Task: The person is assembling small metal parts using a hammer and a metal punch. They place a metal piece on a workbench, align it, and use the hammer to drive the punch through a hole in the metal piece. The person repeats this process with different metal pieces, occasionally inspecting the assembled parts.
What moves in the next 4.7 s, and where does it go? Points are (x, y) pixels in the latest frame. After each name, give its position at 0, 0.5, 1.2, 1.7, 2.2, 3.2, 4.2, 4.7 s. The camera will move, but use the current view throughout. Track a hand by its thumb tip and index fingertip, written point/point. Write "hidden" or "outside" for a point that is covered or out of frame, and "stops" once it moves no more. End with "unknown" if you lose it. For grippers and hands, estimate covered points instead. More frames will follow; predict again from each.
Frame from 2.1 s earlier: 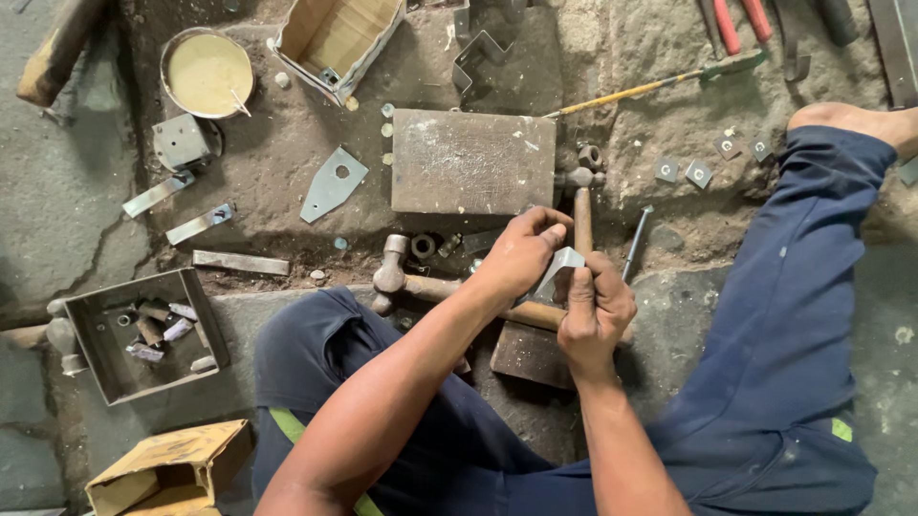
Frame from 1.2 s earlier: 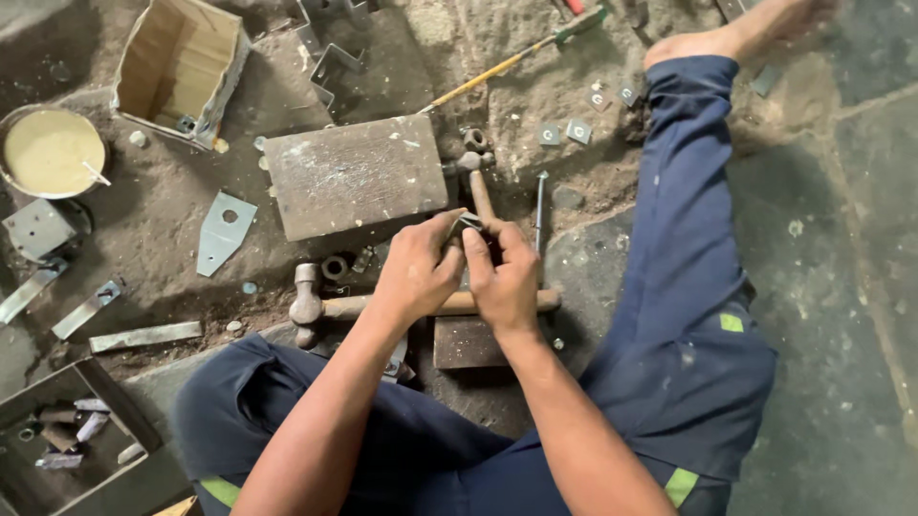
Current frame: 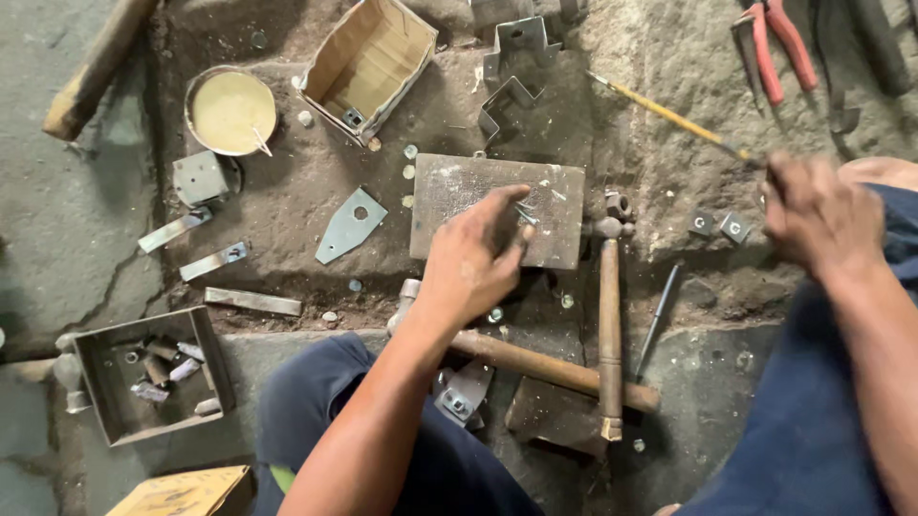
tapered metal plate with attached latch: (522, 215) (488, 183) (474, 182) (467, 185) (479, 188) (493, 190) (483, 179) (470, 176)
long yellow screwdriver with green handle: (703, 133) (643, 316) (617, 324) (618, 326) (614, 323) (611, 334) (606, 317) (626, 320)
left hand: (526, 233)/(523, 191) (484, 192)/(496, 165) (474, 182)/(484, 162) (462, 186)/(474, 167) (471, 192)/(477, 182) (479, 193)/(495, 177) (474, 183)/(483, 170) (460, 180)/(469, 165)
right hand: (762, 190)/(778, 172) (726, 413)/(739, 391) (695, 411)/(703, 385) (694, 409)/(711, 389) (685, 407)/(695, 384) (691, 404)/(664, 389) (659, 397)/(666, 373) (667, 378)/(690, 358)

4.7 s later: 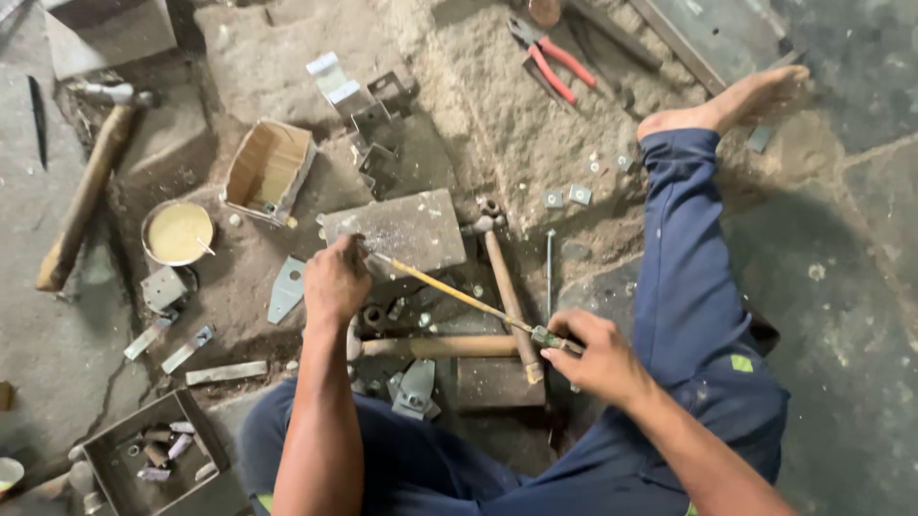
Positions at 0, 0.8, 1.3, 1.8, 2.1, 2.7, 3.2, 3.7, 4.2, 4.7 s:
tapered metal plate with attached latch: (361, 249) (366, 245) (363, 239) (358, 240) (354, 240) (344, 252) (433, 281) (457, 293) (450, 300) (449, 298)
long yellow screwdriver with green handle: (478, 304) (478, 304) (474, 296) (476, 289) (477, 290) (459, 260) (487, 223) stops
left hand: (354, 254)/(359, 243) (357, 251)/(363, 242) (361, 258)/(358, 235) (354, 244)/(356, 227) (351, 246)/(353, 228) (339, 241)/(341, 221) (424, 282)/(423, 247) (439, 286)/(432, 278) (429, 282)/(440, 282) (425, 281)/(440, 280)
right hand: (546, 347)/(553, 325) (549, 354)/(548, 328) (551, 348)/(557, 325) (562, 317)/(551, 304) (560, 331)/(558, 319) (537, 288)/(531, 290) (431, 309)/(439, 268) (461, 320)/(452, 283) (457, 326)/(451, 312) (452, 324)/(451, 313)

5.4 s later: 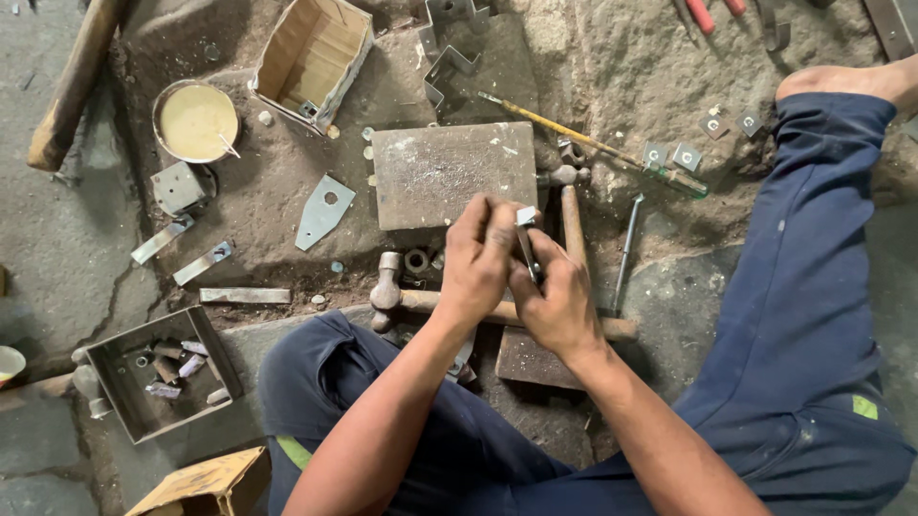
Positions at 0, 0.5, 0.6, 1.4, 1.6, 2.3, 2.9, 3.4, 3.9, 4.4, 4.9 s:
tapered metal plate with attached latch: (528, 239) (527, 242) (528, 240) (529, 241) (534, 240) (535, 239) (520, 241) (521, 260) (524, 253) (527, 246) (545, 244)
short hollow cylindrical metal punch: hidden hidden hidden hidden hidden hidden hidden outside (91, 65) (383, 162) (412, 166)
left hand: (506, 211)/(523, 217) (505, 210)/(524, 221) (508, 212)/(519, 221) (510, 211)/(527, 230) (515, 212)/(522, 232) (514, 211)/(527, 229) (504, 202)/(523, 227) (40, 23)/(32, 22) (9, 66)/outside (416, 174)/(416, 152) (469, 224)/(470, 198)
right hand: (520, 263)/(518, 246) (518, 258)/(516, 252) (519, 260)/(518, 256) (522, 263)/(519, 253) (524, 260)/(519, 248) (525, 257)/(524, 251) (520, 265)/(520, 248) (479, 259)/(487, 237) (494, 225)/(509, 207) (510, 269)/(529, 244) (509, 271)/(544, 249)

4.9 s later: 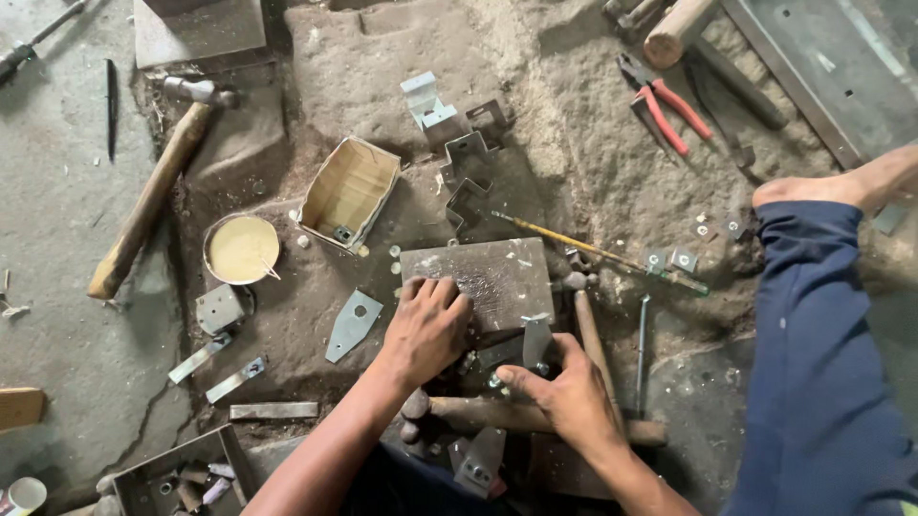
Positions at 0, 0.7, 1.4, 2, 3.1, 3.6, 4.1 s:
tapered metal plate with attached latch: (535, 347) (510, 344) (505, 355) (498, 332) (453, 314) (456, 319) (461, 316)
small ball-peen hammer with wooden handle: (592, 348) (592, 348) (592, 348) (592, 348) (538, 330) (501, 327) (549, 302)
short hollow cylindrical metal punch: (413, 287) (446, 293) stops
left hand: (465, 330)/(465, 307) (499, 304)/(486, 322) (494, 323)/(487, 330) (464, 314)/(482, 332) (444, 306)/(441, 305) (450, 308)/(445, 304) (452, 309)/(447, 300)
right hand: (504, 374)/(535, 351) (490, 377)/(495, 364) (497, 380)/(494, 393) (470, 357)/(483, 331) (551, 373)/(555, 312) (523, 365)/(503, 313) (548, 329)/(556, 267)

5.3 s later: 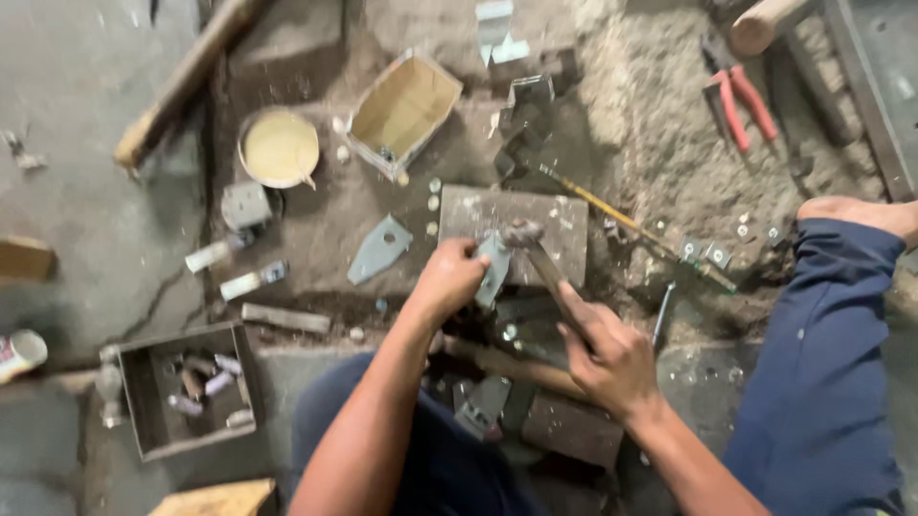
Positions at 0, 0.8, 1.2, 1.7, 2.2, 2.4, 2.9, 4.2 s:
tapered metal plate with attached latch: (491, 267) (542, 310) (549, 310) (554, 321) (565, 345) (568, 345) (437, 236) (465, 262)
small ball-peen hammer with wooden handle: (559, 291) (593, 344) (593, 344) (593, 344) (593, 344) (593, 344) (579, 286) (575, 323)
left hand: (490, 257)/(482, 254) (547, 334)/(556, 333) (547, 338)/(546, 333) (552, 345)/(552, 334) (572, 365)/(578, 362) (576, 367)/(583, 362) (438, 229)/(428, 206) (465, 254)/(471, 249)
right hand: (566, 330)/(564, 284) (570, 309)/(571, 295) (576, 312)/(577, 308) (583, 323)/(582, 316) (603, 352)/(604, 348) (604, 349)/(604, 345) (564, 309)/(589, 281) (575, 304)/(597, 269)

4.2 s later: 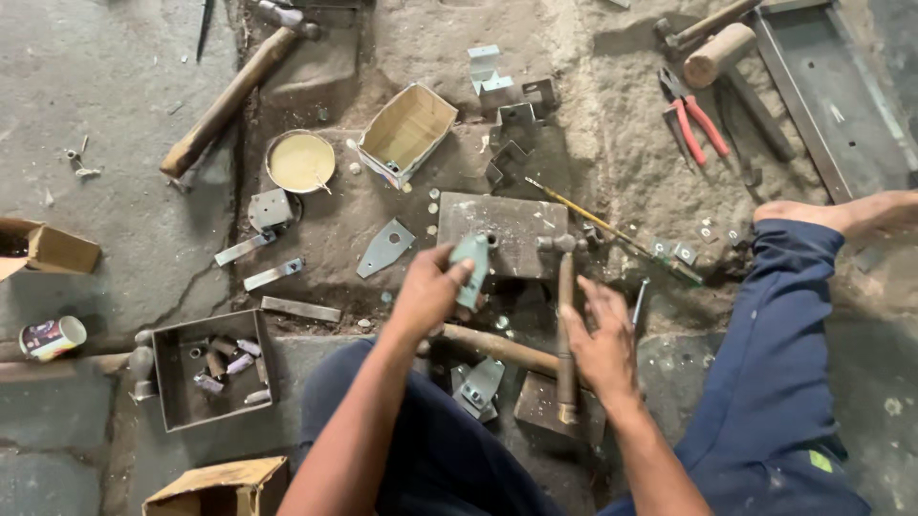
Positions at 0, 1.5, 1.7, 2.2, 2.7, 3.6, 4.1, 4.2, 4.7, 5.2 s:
tapered metal plate with attached latch: (469, 268) (442, 245) (443, 250) (457, 240) (503, 270) (509, 286) (475, 383) stops
small ball-peen hammer with wooden handle: (565, 322) (552, 298) (505, 271) (556, 302) (550, 314) stops
left hand: (469, 260)/(474, 258) (439, 237)/(427, 237) (439, 242)/(426, 237) (454, 235)/(445, 242) (504, 268)/(492, 272) (511, 282)/(498, 287) (454, 357)/(462, 351) (446, 366)/(446, 352) (439, 297)/(431, 295) (381, 247)/(361, 234)
right hand: (565, 306)/(583, 275) (545, 327)/(567, 293) (504, 306)/(509, 254) (542, 297)/(559, 257) (524, 253)/(526, 250) (529, 271)/(533, 267) (584, 326)/(590, 315) (591, 332)/(595, 324) (760, 476)/(803, 435) (704, 491)/(714, 460)

